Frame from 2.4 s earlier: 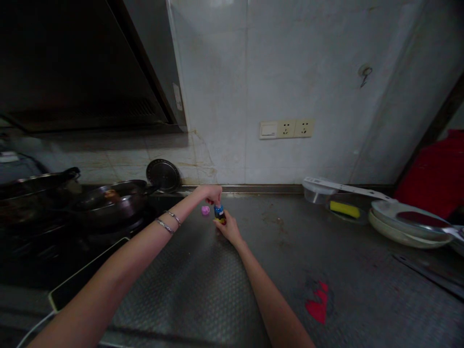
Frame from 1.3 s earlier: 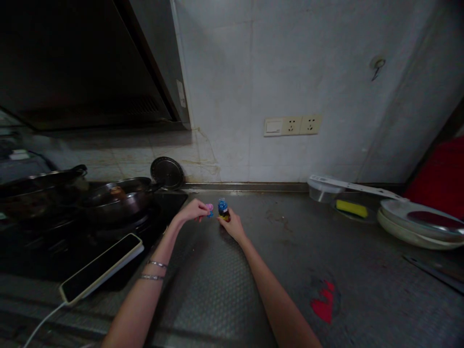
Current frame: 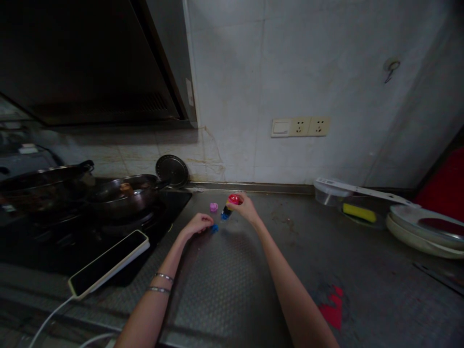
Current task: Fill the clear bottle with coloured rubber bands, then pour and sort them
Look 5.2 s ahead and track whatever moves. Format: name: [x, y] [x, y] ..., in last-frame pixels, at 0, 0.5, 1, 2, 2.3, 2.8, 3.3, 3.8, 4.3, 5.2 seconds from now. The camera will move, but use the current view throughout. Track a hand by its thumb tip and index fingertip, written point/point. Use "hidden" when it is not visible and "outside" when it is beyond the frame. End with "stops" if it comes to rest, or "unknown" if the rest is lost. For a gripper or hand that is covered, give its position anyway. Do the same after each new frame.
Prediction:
small clear bottle: [231, 205] [224, 207] [217, 208] [218, 208] [218, 209] [222, 211] [219, 209] [213, 203] [212, 200] [227, 195]
bunch of coloured rubber bands: [231, 206] [224, 207] [217, 208] [218, 208] [218, 209] [222, 211] [219, 210] [212, 201] [212, 198] [227, 195]
left hand: [214, 224]/[214, 224] [224, 215]/[226, 217] [216, 206]/[220, 210] [219, 209]/[223, 213] [220, 209]/[221, 215] [224, 211]/[223, 218] [222, 210]/[222, 217] [217, 210]/[217, 207] [216, 210]/[215, 204] [215, 214]/[216, 209]
right hand: [228, 205]/[232, 195] [222, 200]/[223, 195] [227, 215]/[224, 215] [220, 234]/[220, 213] [221, 227]/[218, 220] [225, 227]/[224, 227] [224, 230]/[224, 227] [224, 238]/[218, 232] [221, 230]/[221, 227] [232, 190]/[231, 187]

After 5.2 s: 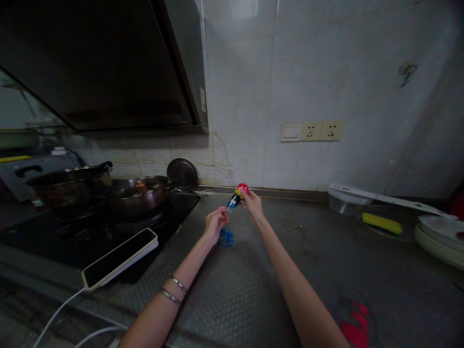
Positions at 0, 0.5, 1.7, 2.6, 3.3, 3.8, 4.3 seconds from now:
left hand: [224, 216]/[226, 210] [230, 228]/[231, 205] [224, 211]/[229, 210] [231, 221]/[229, 220] [234, 226]/[232, 206] [235, 219]/[233, 206] [231, 215]/[230, 211]

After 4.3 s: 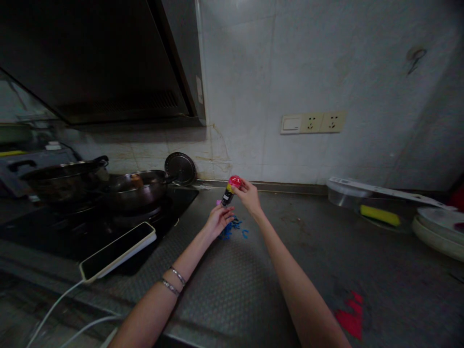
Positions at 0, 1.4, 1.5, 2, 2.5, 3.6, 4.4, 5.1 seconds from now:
left hand: [228, 209]/[228, 204] [227, 220]/[224, 196] [228, 222]/[228, 197] [226, 207]/[230, 204] [227, 214]/[225, 207] [231, 214]/[230, 200] [226, 213]/[226, 207] [227, 213]/[225, 201]

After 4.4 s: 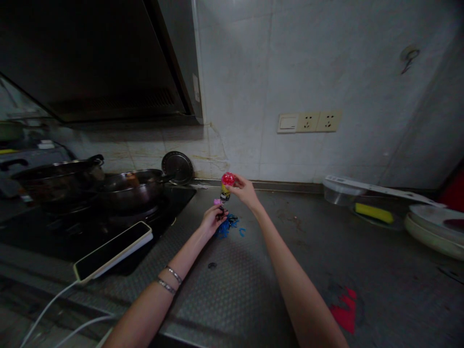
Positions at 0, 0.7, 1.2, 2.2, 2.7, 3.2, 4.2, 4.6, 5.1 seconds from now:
left hand: [223, 211]/[222, 205] [223, 211]/[222, 200] [227, 220]/[227, 197] [224, 208]/[224, 207] [223, 213]/[224, 202] [227, 218]/[226, 195] [224, 208]/[225, 206] [224, 212]/[224, 205] [222, 211]/[222, 203]

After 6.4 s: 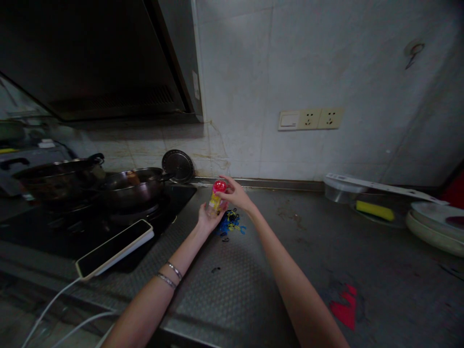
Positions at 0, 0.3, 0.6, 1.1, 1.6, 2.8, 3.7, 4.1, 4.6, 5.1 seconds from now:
small clear bottle: [217, 195] [216, 201] [217, 198] [224, 189] [225, 188] [226, 189] [230, 186] stops
bunch of coloured rubber bands: [218, 193] [216, 199] [217, 197] [221, 201] [221, 206] [224, 214] [226, 219] stops
left hand: [209, 202]/[217, 197] [210, 204]/[217, 199] [214, 205]/[219, 200] [218, 208]/[222, 203] [218, 208]/[224, 203] [218, 207]/[222, 203] [215, 200]/[219, 199] [219, 202]/[220, 202] [220, 207]/[221, 204] [221, 210]/[220, 195]
right hand: [217, 195]/[218, 178] [218, 198]/[216, 182] [220, 198]/[216, 182] [224, 191]/[222, 174] [224, 190]/[223, 173] [225, 191]/[224, 175] [228, 190]/[227, 172] [227, 189]/[228, 172] [229, 187]/[230, 172] [231, 183]/[235, 169]

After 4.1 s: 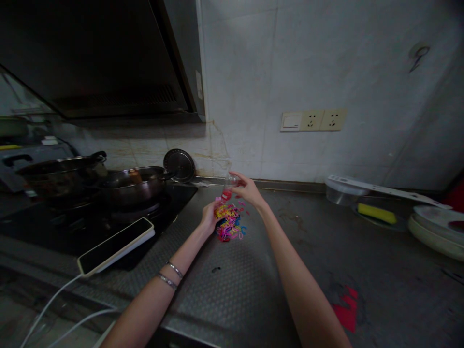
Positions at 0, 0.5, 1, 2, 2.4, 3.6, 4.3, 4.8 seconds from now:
small clear bottle: [231, 186] [233, 185] [232, 182] [234, 183] [231, 186] [252, 194] [245, 216] [240, 212]
pink bottle cap: [218, 200] [218, 200] [218, 200] [218, 200] hidden [219, 199] [224, 185] [232, 193]
left hand: [221, 202]/[222, 202] [221, 207]/[222, 203] [223, 210]/[221, 195] [220, 208]/[221, 201] [219, 204]/[222, 197] [219, 204]/[220, 196] [224, 190]/[227, 187] [229, 198]/[235, 193]
right hand: [229, 189]/[230, 172] [231, 187]/[232, 172] [233, 183]/[237, 169] [232, 185]/[234, 169] [231, 185]/[234, 171] [257, 189]/[262, 192] [249, 223]/[245, 217] [239, 228]/[240, 215]

